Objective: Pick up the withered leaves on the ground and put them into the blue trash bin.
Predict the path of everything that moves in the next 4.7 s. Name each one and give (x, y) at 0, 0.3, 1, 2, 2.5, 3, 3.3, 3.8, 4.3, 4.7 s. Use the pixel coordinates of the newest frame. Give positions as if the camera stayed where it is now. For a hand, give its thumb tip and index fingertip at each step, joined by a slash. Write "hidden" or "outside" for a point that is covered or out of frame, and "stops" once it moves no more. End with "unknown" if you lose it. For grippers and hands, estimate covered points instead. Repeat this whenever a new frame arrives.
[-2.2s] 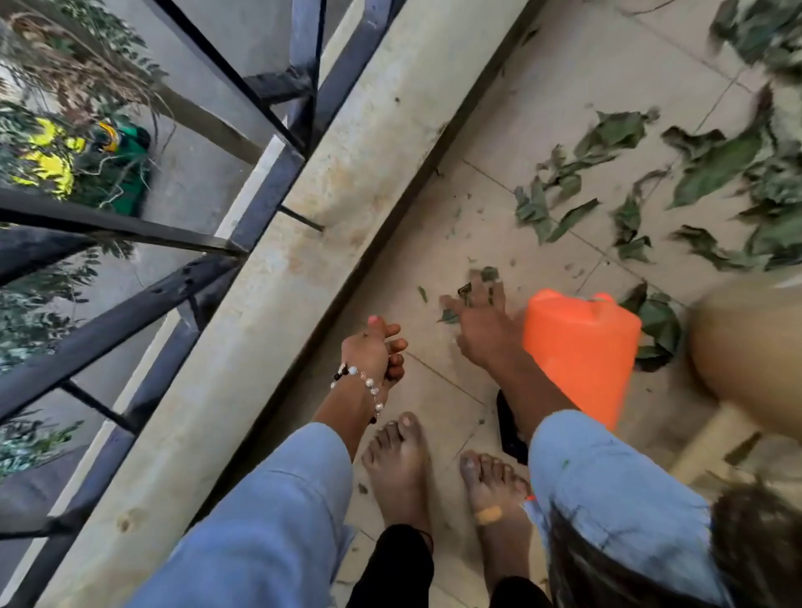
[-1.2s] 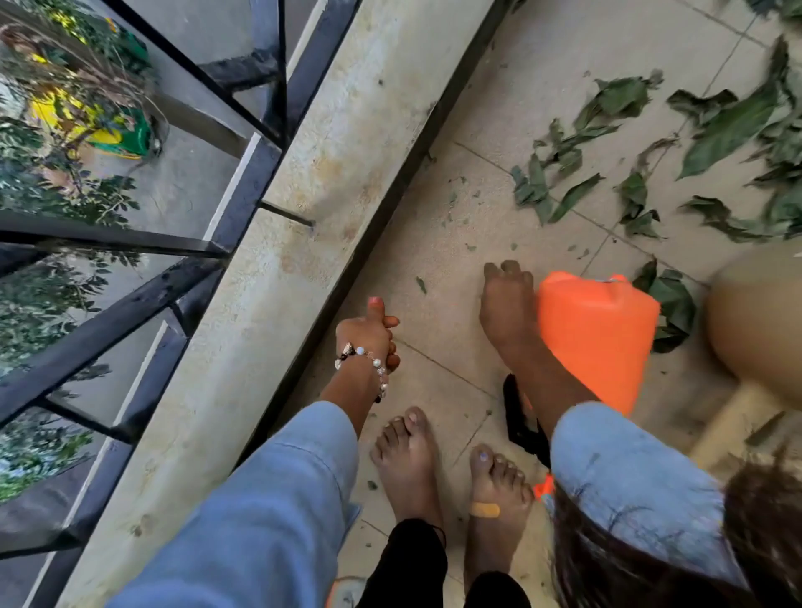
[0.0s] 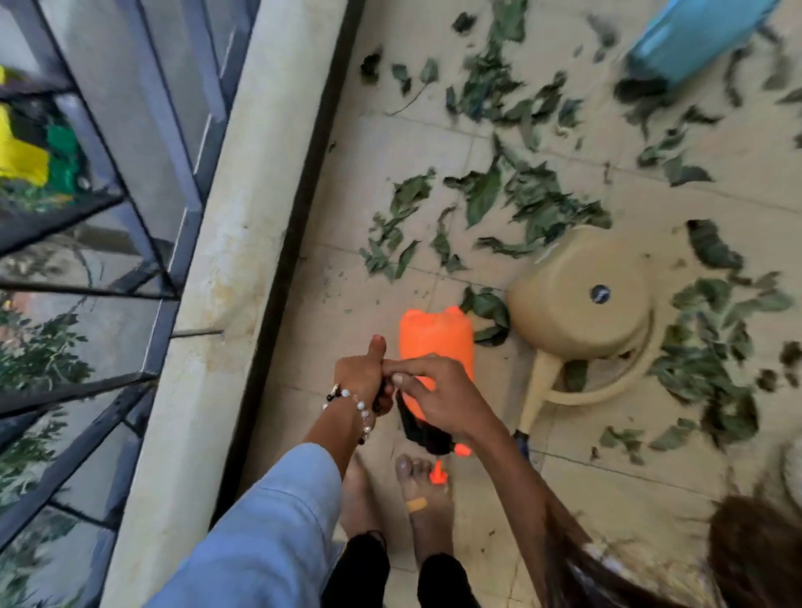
bunch of withered green leaves: (382, 390) hidden hidden (425, 288) (407, 308) (390, 299) (397, 280) (324, 268) (341, 247) (340, 252)
orange spray bottle: (436, 357) (436, 357) (436, 357) (442, 360) (427, 368) (422, 368) (417, 372) stops
left hand: (382, 333)/(394, 369) (410, 279)/(412, 310) (427, 250)/(424, 268) (435, 266)/(429, 273) (424, 265)/(427, 293) (406, 257)/(412, 286) (408, 224)/(412, 274) (318, 229)/(326, 252) (333, 203)/(348, 242) (337, 224)/(347, 242)
right hand: (405, 367)/(390, 365) (508, 350)/(499, 338) (482, 330)/(491, 298) (492, 332)/(481, 315) (476, 347)/(468, 337) (458, 335)/(456, 331) (406, 281)/(407, 275) (378, 264)/(366, 258) (351, 233)/(353, 224) (396, 241)/(390, 236)

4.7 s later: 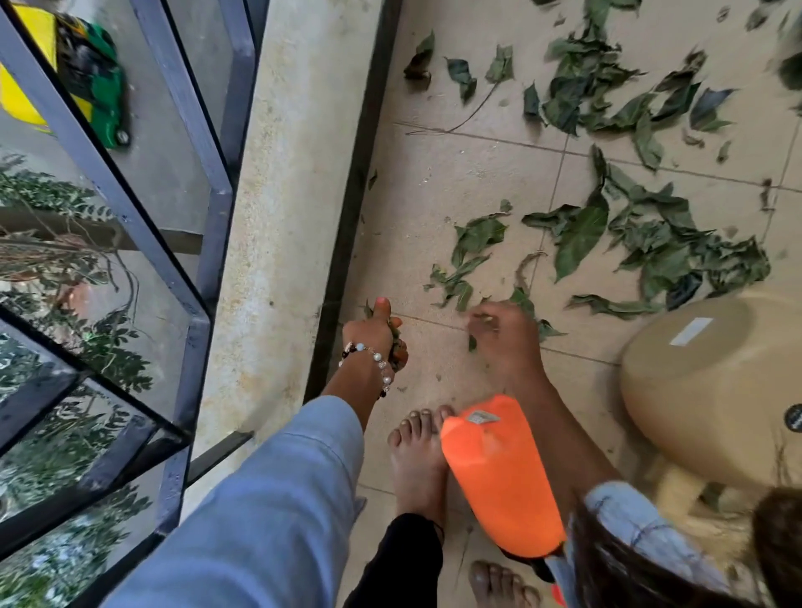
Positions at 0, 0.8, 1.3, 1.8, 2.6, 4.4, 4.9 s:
bunch of withered green leaves: (392, 338) (374, 335) (438, 343) (426, 338) (398, 352) hidden hidden
left hand: (386, 298)/(401, 326) (371, 293)/(384, 322) (421, 284)/(460, 329) (425, 298)/(426, 333) (394, 314)/(402, 342) unknown
right hand: (466, 319)/(457, 312) (449, 301)/(436, 287) (448, 339)/(460, 322) (541, 323)/(534, 307) (467, 332)/(462, 328) unknown

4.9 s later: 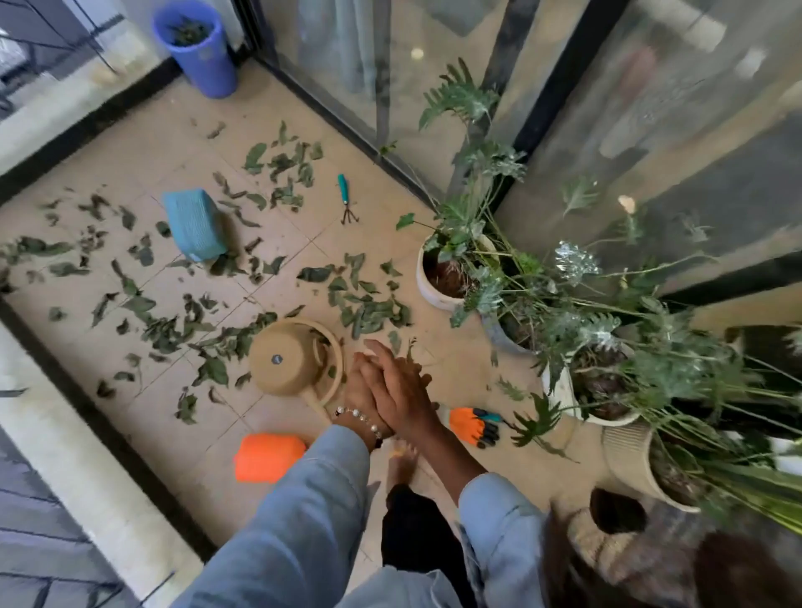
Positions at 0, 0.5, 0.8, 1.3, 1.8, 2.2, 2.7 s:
bunch of withered green leaves: hidden (334, 418) (311, 396) (321, 392) (349, 378) (359, 387) (362, 374)

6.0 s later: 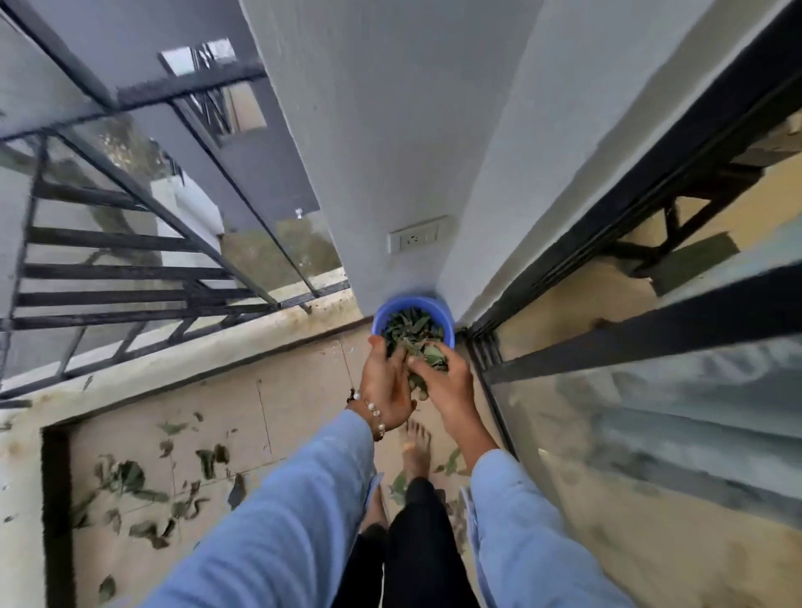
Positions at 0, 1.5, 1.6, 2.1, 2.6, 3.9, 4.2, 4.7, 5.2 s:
bunch of withered green leaves: (424, 359) (402, 338) (402, 338) hidden hidden hidden hidden hidden hidden
left hand: (382, 327)/(413, 344) (299, 400)/(311, 400) (261, 428)/(273, 425) outside outside outside outside outside outside
right hand: (408, 356)/(422, 343) (349, 352)/(348, 368) (312, 372)/(314, 390) outside outside outside outside outside outside

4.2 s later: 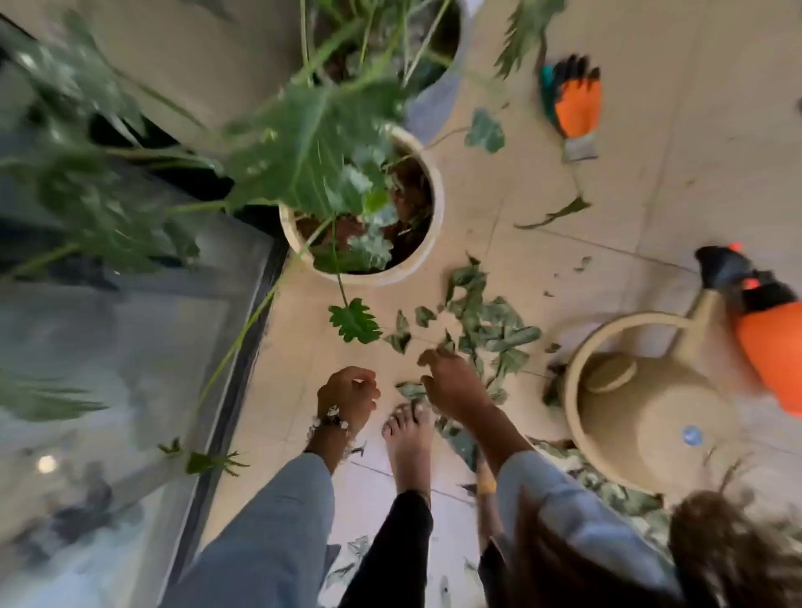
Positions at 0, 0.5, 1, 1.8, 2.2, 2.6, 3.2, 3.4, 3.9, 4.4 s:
bunch of withered green leaves: (464, 298) (464, 298) (464, 298) (462, 280) (424, 324) (406, 343) (416, 351) (418, 360) (416, 355) (400, 367)
left hand: (366, 384)/(375, 381) (366, 351)/(377, 350) (379, 342)/(390, 352) (392, 306)/(404, 329) (418, 308)/(425, 329) (413, 327)/(408, 333) (415, 326)/(426, 326) (413, 324)/(430, 334) (405, 321)/(424, 340) (394, 337)/(401, 350)
right hand: (428, 375)/(422, 360) (415, 361)/(409, 354) (421, 330)/(414, 321) (447, 299)/(448, 298) (427, 340)/(419, 340) (471, 293)/(468, 292) (470, 298)/(464, 299) (460, 315)/(455, 298) (438, 326)/(436, 320) (437, 325)/(431, 314)

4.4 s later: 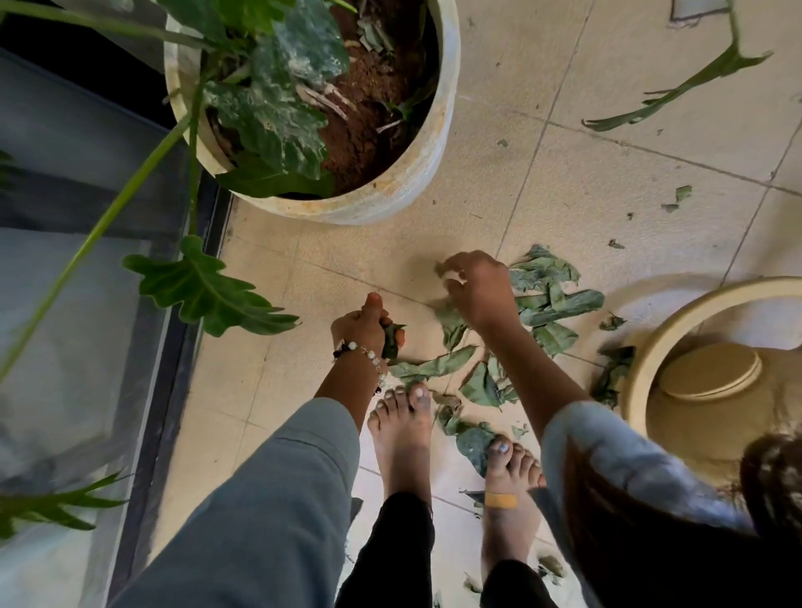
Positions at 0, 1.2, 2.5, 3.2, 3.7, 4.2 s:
bunch of withered green leaves: (390, 340) (400, 361) (463, 343) (512, 318) (726, 532) hidden
left hand: (381, 298)/(388, 319) (403, 330)/(407, 332) (458, 288)/(462, 317) (514, 334)/(514, 348) (737, 476)/(736, 567) unknown
right hand: (446, 283)/(438, 266) (456, 335)/(444, 323) (553, 284)/(559, 253) (517, 309)/(509, 290) (660, 446)/(665, 467) unknown

